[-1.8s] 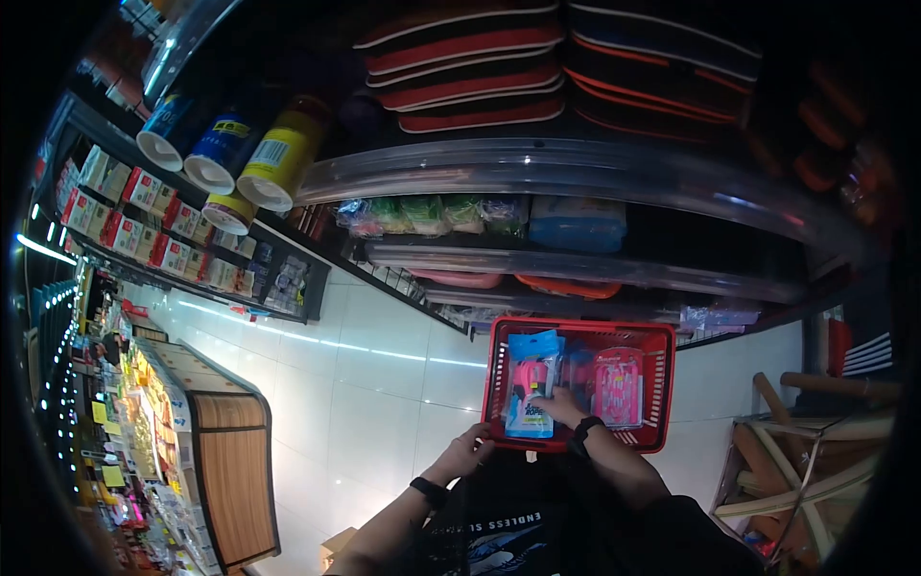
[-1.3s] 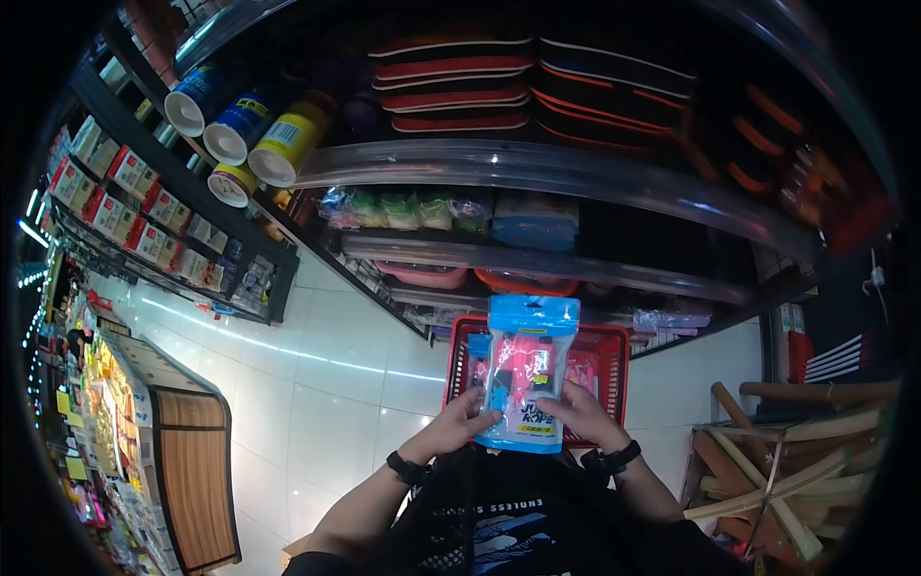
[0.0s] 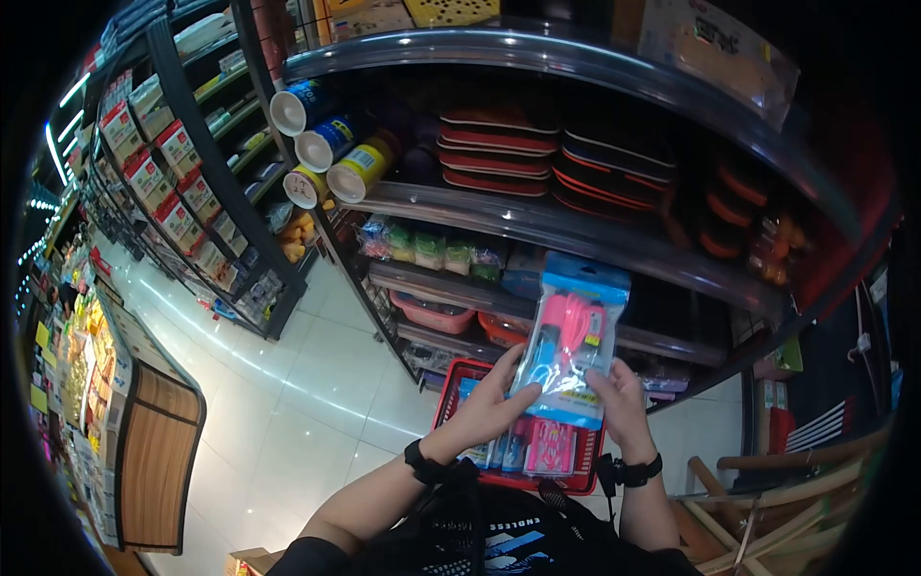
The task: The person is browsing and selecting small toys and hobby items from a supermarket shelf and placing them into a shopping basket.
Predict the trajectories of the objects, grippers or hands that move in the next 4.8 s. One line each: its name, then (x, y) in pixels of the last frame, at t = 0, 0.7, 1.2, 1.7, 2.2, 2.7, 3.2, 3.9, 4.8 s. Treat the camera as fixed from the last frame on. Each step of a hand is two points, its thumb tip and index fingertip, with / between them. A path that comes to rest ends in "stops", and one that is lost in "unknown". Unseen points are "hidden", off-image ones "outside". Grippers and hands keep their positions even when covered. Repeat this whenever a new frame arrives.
blue jump rope packet: (571, 341) (547, 270) (544, 278) (542, 266) (542, 266) (542, 266) (542, 266) (542, 266) hidden
blue jump rope packet: (469, 396) (469, 396) (469, 396) (469, 396) (473, 424) (489, 409) (505, 405) (531, 377) (553, 264)
left hand: (539, 384)/(528, 340) (460, 423)/(453, 398) (456, 436)/(449, 416) (451, 451)/(444, 434) (450, 457)/(445, 446) (451, 431)/(445, 422) (484, 437)/(489, 421) (506, 420)/(512, 399) (488, 405)/(485, 383)
right hand: (593, 362)/(589, 351) (581, 253)/(582, 257) (564, 250)/(576, 237) (559, 355)/(553, 359) (474, 443)/(484, 444) (493, 429)/(494, 429) (519, 439)/(516, 424) (552, 420)/(550, 398) (592, 253)/(597, 247)

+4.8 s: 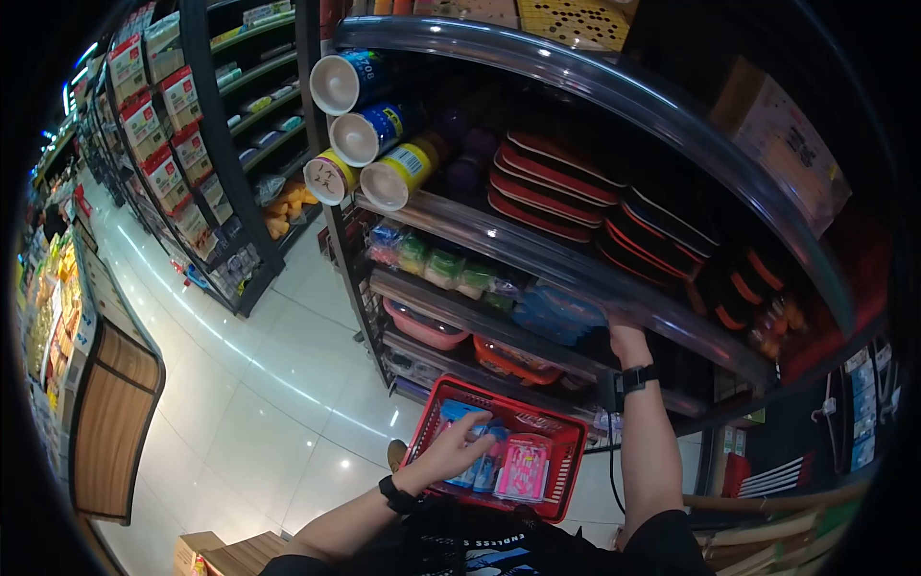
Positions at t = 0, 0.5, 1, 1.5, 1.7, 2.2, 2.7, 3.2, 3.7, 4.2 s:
blue jump rope packet: hidden hidden (484, 456) (484, 456) (484, 456) (481, 457) (479, 457) (483, 457) (519, 433) (604, 399)
left hand: (490, 438)/(486, 413) (476, 449)/(475, 430) (445, 461)/(443, 447) (434, 483)/(431, 474) (430, 484)/(426, 476) (420, 479)/(417, 470) (424, 485)/(421, 478) (475, 477)/(471, 448) (504, 480)/(516, 425) (572, 456)/(567, 411)
right hand: (607, 294)/(610, 287) (593, 292)/(604, 287) (606, 356)/(600, 351) (472, 466)/(472, 467) (458, 467)/(464, 468) (472, 459)/(481, 465) (481, 460)/(486, 462) (495, 460)/(497, 460) (577, 442)/(578, 431) (628, 427)/(625, 415)

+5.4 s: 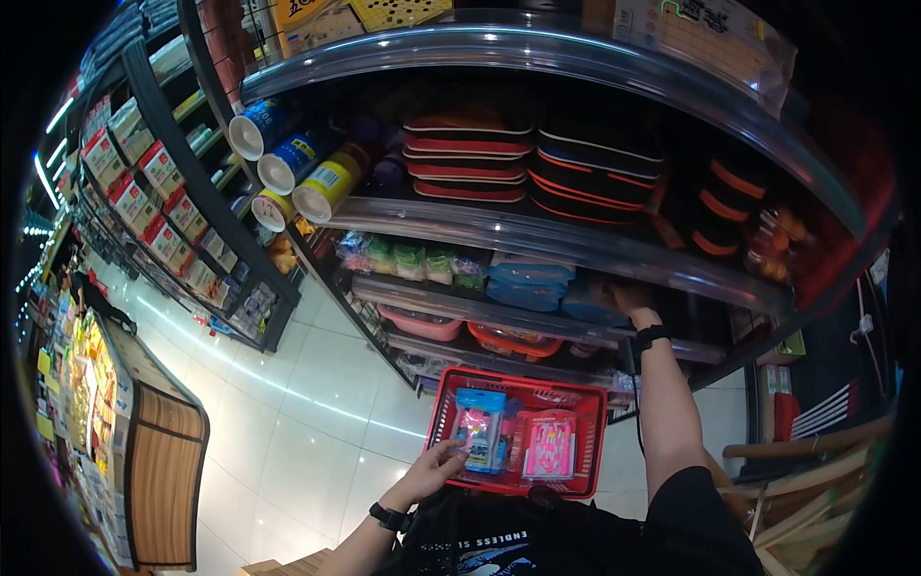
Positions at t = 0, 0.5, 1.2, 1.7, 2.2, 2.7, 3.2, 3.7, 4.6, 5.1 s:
blue jump rope packet: hidden hidden (506, 430) (506, 430) (506, 430) (509, 427) (510, 431) (498, 421) (514, 419) (537, 420)
left hand: (463, 454)/(463, 442) (461, 455)/(463, 446) (463, 463)/(463, 454) (455, 459)/(456, 450) (442, 465)/(443, 458) (440, 476)/(441, 469) (447, 479)/(446, 470) (506, 431)/(502, 421) (499, 415)/(513, 412) (512, 406)/(534, 412)
right hand: (605, 275)/(614, 262) (606, 278)/(615, 275) (618, 287)/(623, 275) (612, 336)/(608, 336) (492, 445)/(501, 445) (498, 447)/(504, 453) (506, 448)/(507, 452) (507, 444)/(509, 451) (554, 425)/(544, 428) (580, 410)/(566, 429)

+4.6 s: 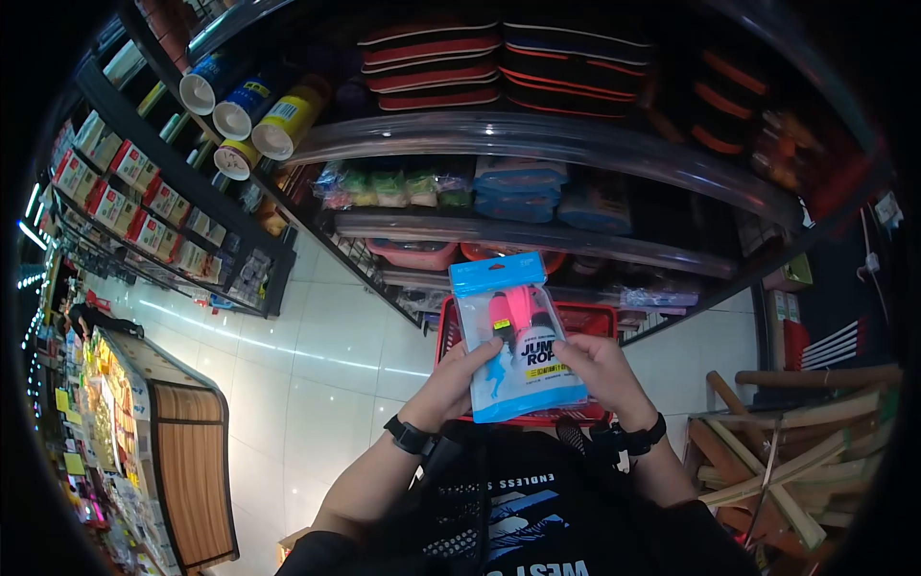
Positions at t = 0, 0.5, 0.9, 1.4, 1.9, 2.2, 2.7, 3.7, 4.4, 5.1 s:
blue jump rope packet: (514, 338) (539, 337) (546, 335) (566, 310) (647, 217) (612, 194) (597, 200) (591, 201) stops
left hand: (497, 336)/(512, 332) (510, 324)/(535, 330) (518, 323)/(542, 328) (554, 323)/(566, 314) (498, 365)/(503, 350) (473, 376)/(478, 365) (469, 378)/(473, 372) (472, 391)/(474, 383) (470, 399)/(472, 392) (458, 392)/(461, 392)
right hand: (558, 342)/(548, 347) (585, 323)/(572, 346) (593, 322)/(581, 347) (618, 338)/(605, 329) (671, 213)/(664, 217) (637, 169)/(629, 169) (616, 175)/(626, 166) (606, 220)/(622, 203) (617, 217)/(624, 213) (615, 267)/(607, 259)

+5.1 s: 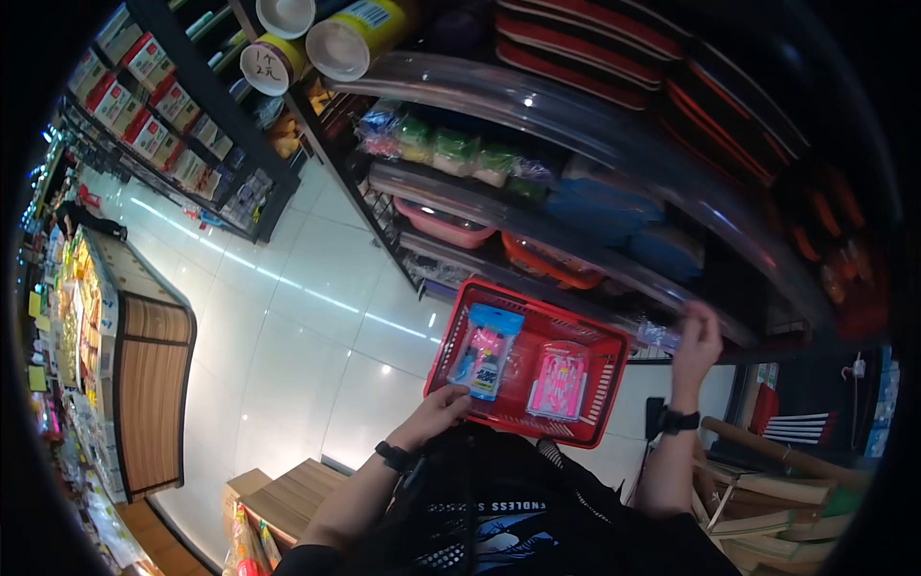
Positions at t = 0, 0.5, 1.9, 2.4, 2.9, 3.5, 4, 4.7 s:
blue jump rope packet: (485, 351) (484, 351) (558, 377) (644, 384) (734, 321) (687, 240) stops
left hand: (472, 395)/(472, 391) (458, 403)/(454, 396) (531, 382)/(530, 358) (606, 435)/(606, 368) (588, 428)/(588, 379) (530, 418)/(527, 383) (521, 413)/(520, 385) (472, 410)/(469, 398)
right hand: (675, 319)/(670, 308) (491, 363)/(498, 357) (591, 373)/(562, 382) (650, 431)/(644, 405) (746, 340)/(736, 325) (704, 222)/(713, 209) (733, 237)/(739, 228) (511, 372)/(517, 369)

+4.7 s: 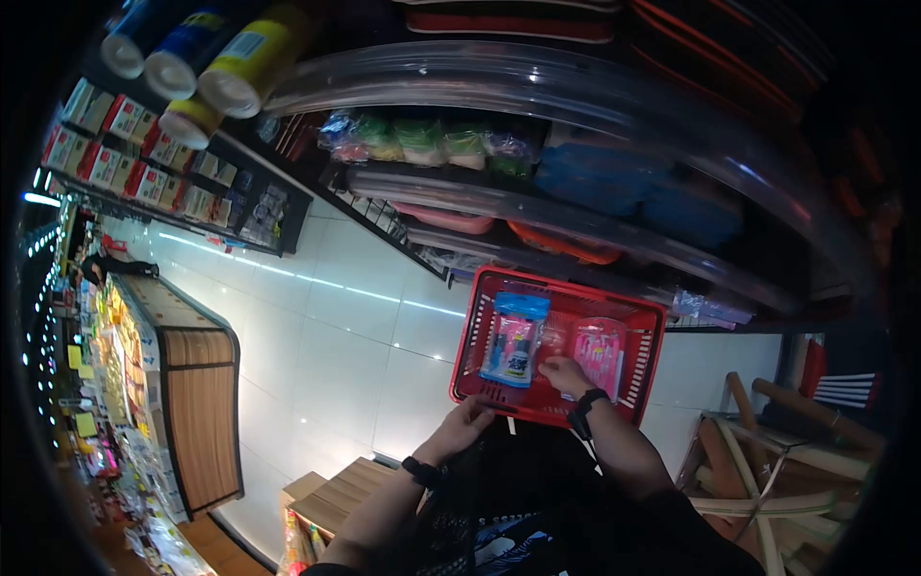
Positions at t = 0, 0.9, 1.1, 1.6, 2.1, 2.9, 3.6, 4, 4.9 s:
blue jump rope packet: (514, 340) (536, 347) (554, 359) (604, 395) (772, 376) (747, 231) (767, 261) hidden hidden
left hand: (494, 413)/(492, 399) (500, 376)/(496, 365) (531, 386)/(538, 377) (576, 432)/(581, 417) (559, 440)/(566, 415) (591, 445)/(583, 427) (577, 451)/(575, 437) (554, 435)/(550, 425) (510, 439)/(509, 429)
right hand: (539, 362)/(548, 357) (551, 377)/(556, 376) (567, 396)/(567, 390) (610, 440)/(612, 422) (769, 411)/(766, 395) (764, 219)/(764, 209) (799, 258)/(799, 242) (599, 369)/(594, 365) (521, 350)/(525, 342)

